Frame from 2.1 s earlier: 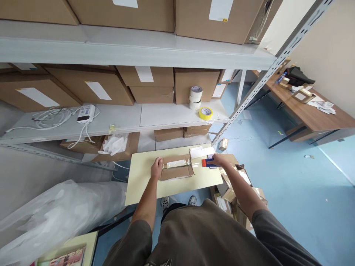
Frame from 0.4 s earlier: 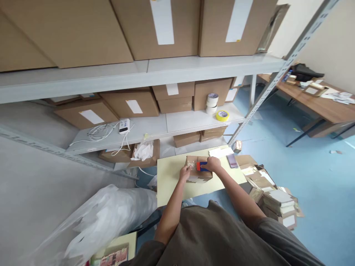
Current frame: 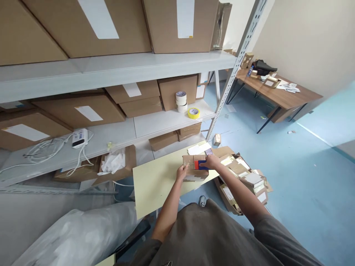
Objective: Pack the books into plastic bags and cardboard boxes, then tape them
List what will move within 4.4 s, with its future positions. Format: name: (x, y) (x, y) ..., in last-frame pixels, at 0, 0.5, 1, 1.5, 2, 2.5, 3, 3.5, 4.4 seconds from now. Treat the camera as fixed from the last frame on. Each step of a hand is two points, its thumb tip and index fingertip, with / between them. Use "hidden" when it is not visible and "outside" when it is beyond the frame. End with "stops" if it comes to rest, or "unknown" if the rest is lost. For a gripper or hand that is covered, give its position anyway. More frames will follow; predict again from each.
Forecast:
small cardboard box: (195, 168) (186, 167) (173, 171) (188, 169) (185, 167) (171, 167) (173, 167) stops
orange and blue tape dispenser: (201, 165) (209, 162) (171, 166) (189, 165) (211, 162) (174, 160) (170, 162) (202, 158) (205, 166)
left hand: (188, 165)/(188, 168) (176, 163)/(178, 165) (159, 165)/(160, 164) (174, 164)/(174, 165) (170, 164)/(172, 165) (156, 159)/(157, 159) (163, 161)/(164, 162) stops
right hand: (201, 165)/(207, 161) (207, 161)/(214, 162) (168, 166)/(176, 165) (187, 165)/(194, 162) (209, 161)/(215, 162) (171, 161)/(179, 158) (168, 163)/(174, 158) (200, 158)/(204, 154) unknown

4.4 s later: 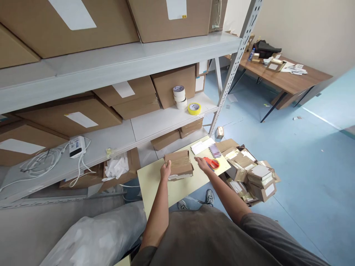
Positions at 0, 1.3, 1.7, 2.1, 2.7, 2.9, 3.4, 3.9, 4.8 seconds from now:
white shipping label: (209, 142) (209, 142) (209, 142) (208, 142) (206, 143) (206, 142) (206, 142) (207, 141) (219, 138)
left hand: (169, 161)/(171, 163) (171, 162)/(167, 157) (195, 145)/(194, 140) (200, 152)/(199, 148) (198, 155)/(198, 149) (198, 155)/(198, 149) (201, 146)/(200, 139) (203, 143)/(200, 144) (201, 140)/(198, 142)

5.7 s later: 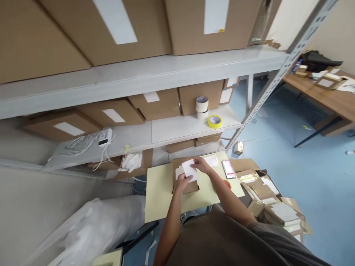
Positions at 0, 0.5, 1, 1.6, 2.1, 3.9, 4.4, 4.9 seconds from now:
white shipping label: (190, 170) (166, 167) (170, 170) (183, 171) (192, 169) (173, 170) (139, 173) (105, 189)
label backing paper: hidden hidden hidden hidden hidden (189, 174) (155, 169) hidden
left hand: (194, 175)/(192, 174) (171, 175)/(172, 173) (174, 179)/(175, 175) (188, 177)/(188, 174) (199, 176)/(196, 173) (166, 169)/(168, 169) (130, 179)/(134, 178) (107, 197)/(111, 196)
right hand: (191, 165)/(190, 160) (178, 179)/(179, 178) (180, 180)/(182, 182) (194, 178)/(195, 180) (205, 177)/(205, 179) (195, 172)/(199, 175) (155, 172)/(159, 171) (128, 171)/(134, 172)

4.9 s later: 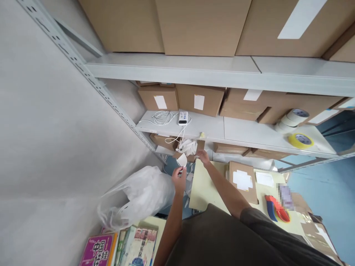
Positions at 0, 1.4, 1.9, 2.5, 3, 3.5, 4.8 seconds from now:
small cardboard box: (242, 183) (242, 183) (242, 183) (242, 177) (229, 175) (228, 171) outside
white shipping label: (182, 160) (247, 183) (246, 183) (246, 183) hidden hidden hidden
left hand: (185, 168)/(185, 168) (243, 190)/(242, 190) (243, 189)/(241, 188) (248, 188)/(245, 178) (225, 172)/(218, 166) (223, 179)/(213, 165) outside
right hand: (197, 153)/(199, 155) (252, 192)/(253, 189) (250, 191)/(249, 186) (249, 196)/(248, 191) (233, 188)/(234, 180) (232, 185)/(234, 179) outside

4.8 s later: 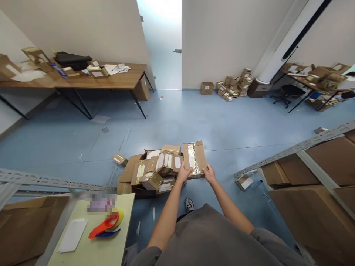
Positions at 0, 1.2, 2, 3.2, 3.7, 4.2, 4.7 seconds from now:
orange and blue tape dispenser: (106, 225) (106, 225) (110, 231) (69, 243) outside outside outside
right hand: (202, 168)/(203, 161) (132, 199)/(131, 190) (98, 236)/(94, 227) (62, 264)/(54, 265) outside outside outside

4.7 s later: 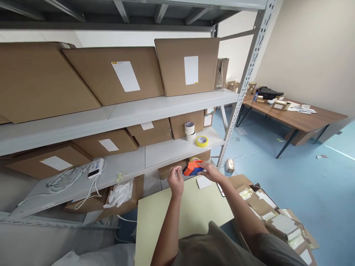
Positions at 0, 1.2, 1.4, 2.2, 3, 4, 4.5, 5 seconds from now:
orange and blue tape dispenser: (193, 168) (185, 149) stops
book with cream, red and blue cover: hidden hidden outside outside outside outside outside (177, 208)
left hand: (179, 168)/(181, 168) (163, 182)/(160, 179) (160, 194)/(156, 190) outside outside outside outside (169, 229)/(164, 213)
right hand: (197, 174)/(194, 166) (181, 154)/(179, 147) (177, 166)/(175, 158) (130, 265)/(126, 253) outside unknown

